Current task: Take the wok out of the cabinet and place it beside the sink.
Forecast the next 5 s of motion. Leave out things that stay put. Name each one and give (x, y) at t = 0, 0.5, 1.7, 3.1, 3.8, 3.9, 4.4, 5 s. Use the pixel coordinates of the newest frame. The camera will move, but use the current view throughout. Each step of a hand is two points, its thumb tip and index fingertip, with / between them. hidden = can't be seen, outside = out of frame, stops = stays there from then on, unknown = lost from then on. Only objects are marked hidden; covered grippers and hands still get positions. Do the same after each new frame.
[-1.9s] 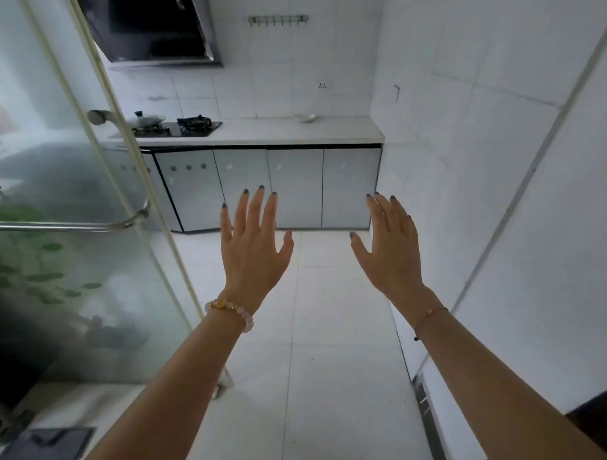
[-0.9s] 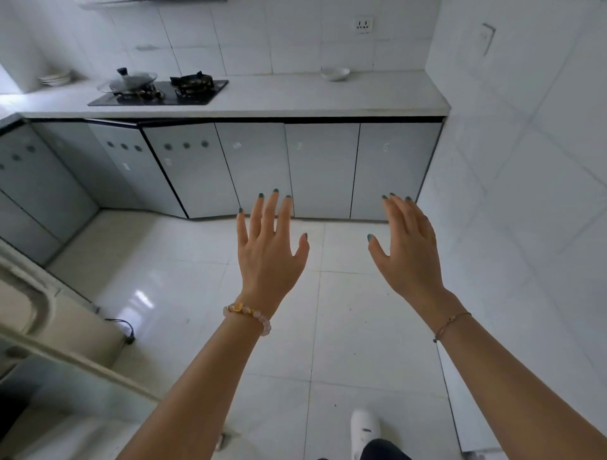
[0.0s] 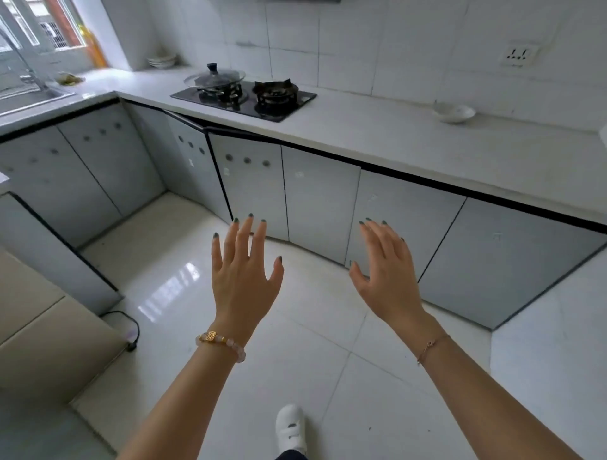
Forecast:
gray cabinet door with three vents: (252, 187) (252, 187) (252, 187) (262, 187) (268, 210) (271, 213) (286, 219) (286, 219)
left hand: (278, 255)/(258, 226) (194, 176)/(178, 156) (170, 125)/(163, 111) (164, 119)/(168, 115) (183, 135)/(187, 133) (185, 135)/(189, 138) (193, 126)/(197, 136) (195, 122)/(201, 131)
right hand: (354, 261)/(363, 228) (253, 170)/(257, 152) (199, 123)/(206, 119) (210, 135)/(211, 141) (222, 167)/(216, 171) (221, 166)/(220, 173) (222, 169)/(237, 162) (208, 152)/(221, 141)

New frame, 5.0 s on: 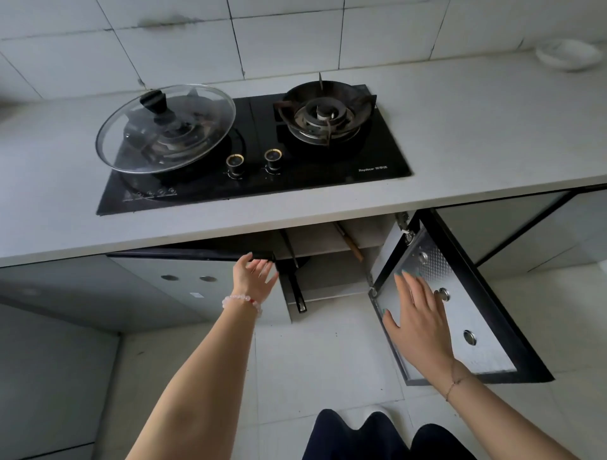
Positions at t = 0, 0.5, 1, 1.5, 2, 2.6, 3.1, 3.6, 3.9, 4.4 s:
gray cabinet door with three vents: (209, 285) (200, 301) (168, 340) (152, 346) (139, 385) stops
left hand: (256, 255)/(264, 259) (243, 319)/(241, 323) (128, 428)/(133, 431) (123, 435)/(110, 392) (224, 359)/(213, 335) (296, 326)/(284, 309) (302, 332)/(293, 322) (297, 330)/(296, 323) (297, 319)/(299, 318) (316, 322)/(315, 323)
right hand: (390, 319)/(401, 282) (352, 321)/(359, 282) (295, 350)/(295, 309) (299, 344)/(297, 301) (330, 324)/(332, 285) (337, 315)/(335, 293) (311, 315)/(311, 301) (304, 311)/(302, 309) (310, 320)/(308, 318) (323, 328)/(320, 335)

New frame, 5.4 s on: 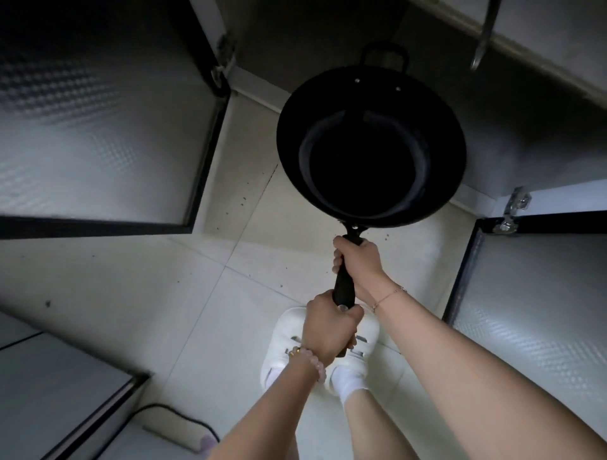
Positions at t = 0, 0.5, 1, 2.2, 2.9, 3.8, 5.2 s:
black wok with long handle: (371, 149) (385, 160) hidden hidden hidden hidden hidden
left hand: (351, 312)/(346, 314) outside unknown
right hand: (333, 244)/(337, 245) (297, 360)/(306, 380) unknown

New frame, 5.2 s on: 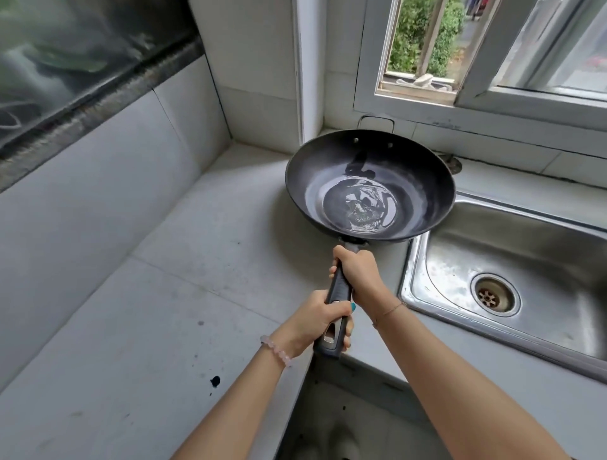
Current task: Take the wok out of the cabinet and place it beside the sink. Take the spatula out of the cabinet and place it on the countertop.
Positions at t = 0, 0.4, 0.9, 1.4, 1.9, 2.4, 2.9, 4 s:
left hand: (352, 305)/(351, 311) (349, 292)/(348, 294) (353, 291)/(351, 290) (343, 307)/(333, 293) (342, 343)/(336, 283) outside unknown
right hand: (334, 257)/(336, 262) (333, 247)/(335, 252) (333, 245)/(337, 254) (378, 256)/(376, 253) (443, 361)/(470, 312) outside unknown

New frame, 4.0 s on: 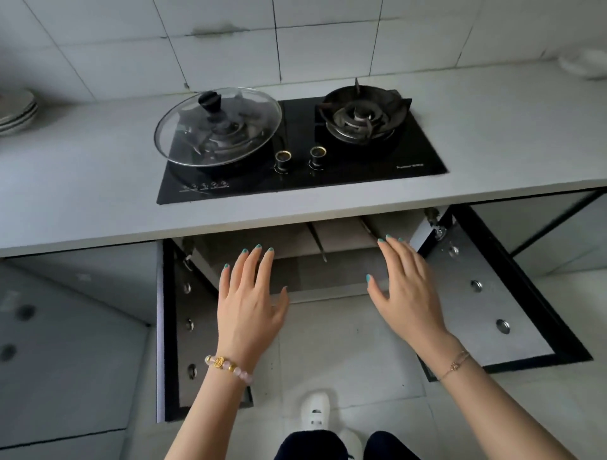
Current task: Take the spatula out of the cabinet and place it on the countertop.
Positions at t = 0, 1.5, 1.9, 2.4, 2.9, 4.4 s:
wooden-handled spatula: (368, 229) (368, 229) (374, 229) (368, 232) (363, 237) (353, 241)
left hand: (282, 288)/(266, 256) (339, 294)/(344, 292) (336, 296)/(340, 295) (321, 269)/(330, 268) (322, 255)/(327, 255) (323, 271)/(332, 272)
right hand: (372, 272)/(384, 244) (397, 251)/(388, 255) (378, 243)/(376, 250) (366, 249)/(373, 256) (366, 259)/(371, 264) (360, 266)/(354, 272)

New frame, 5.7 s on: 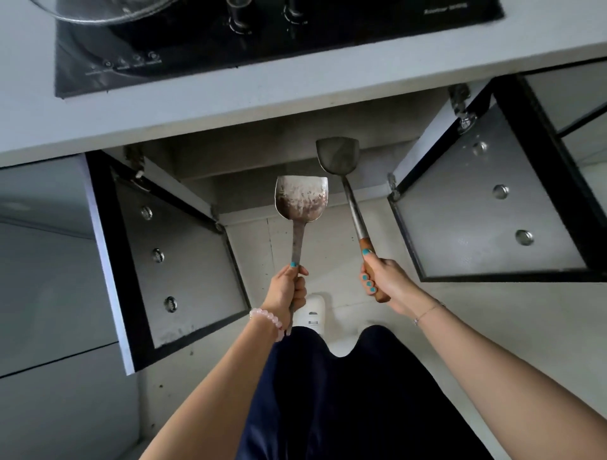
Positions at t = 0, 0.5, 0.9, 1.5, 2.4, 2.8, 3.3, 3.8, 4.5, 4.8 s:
rusty all-metal spatula: (300, 228) (322, 258) (355, 252) (336, 197) outside outside outside outside outside outside
wooden-handled spatula: (353, 207) (407, 245) (459, 263) (498, 202) outside outside outside outside outside outside
left hand: (294, 271)/(304, 275) (319, 306)/(335, 317) (355, 305)/(377, 322) (342, 276)/(375, 291) outside outside outside outside outside outside
right hand: (362, 251)/(367, 272) (418, 288)/(431, 319) (477, 318)/(495, 352) (504, 283)/(512, 319) outside outside outside outside outside outside

